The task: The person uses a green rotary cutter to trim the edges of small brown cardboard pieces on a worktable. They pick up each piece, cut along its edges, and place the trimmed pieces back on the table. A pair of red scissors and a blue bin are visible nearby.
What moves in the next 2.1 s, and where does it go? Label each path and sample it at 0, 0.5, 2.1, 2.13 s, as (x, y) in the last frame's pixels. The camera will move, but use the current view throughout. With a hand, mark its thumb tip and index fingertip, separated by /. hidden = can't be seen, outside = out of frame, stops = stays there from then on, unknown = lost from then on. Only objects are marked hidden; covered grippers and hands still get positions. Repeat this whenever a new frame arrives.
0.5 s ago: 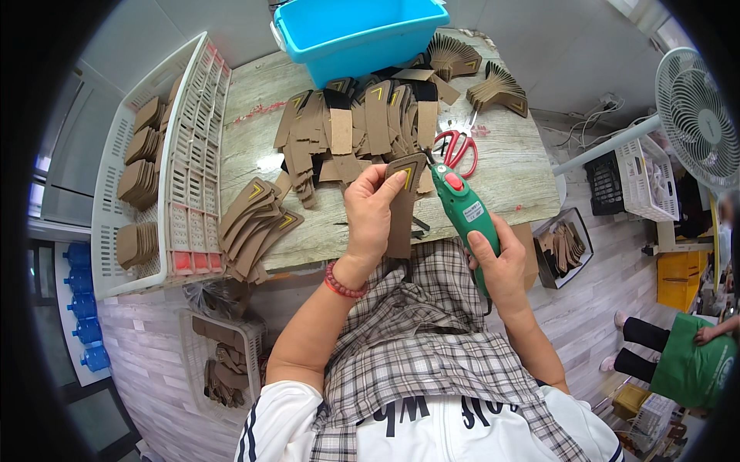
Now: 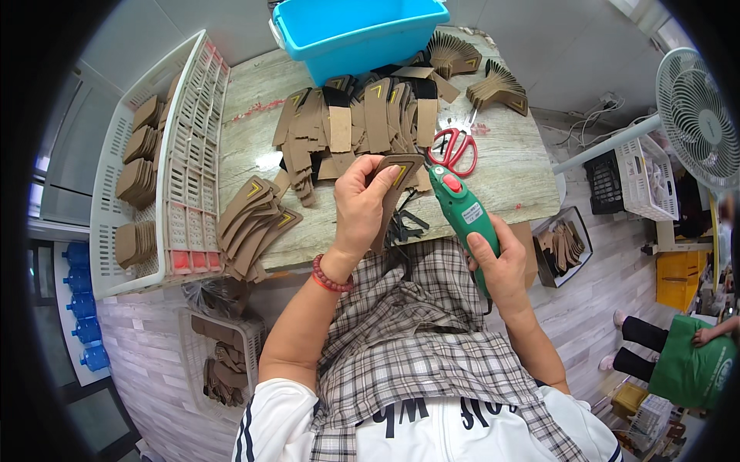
green electric rotary cutter: (465, 216) (465, 224) (491, 207) (491, 205)
brown piece with yellow chevron: (391, 194) (378, 184) (242, 199) (243, 201)
left hand: (394, 168)/(398, 167) (386, 171)/(384, 169) (245, 177)/(239, 174) (253, 187)/(242, 173)
right hand: (469, 236)/(472, 214) (470, 244)/(471, 221) (495, 218)/(493, 209) (497, 216)/(495, 208)

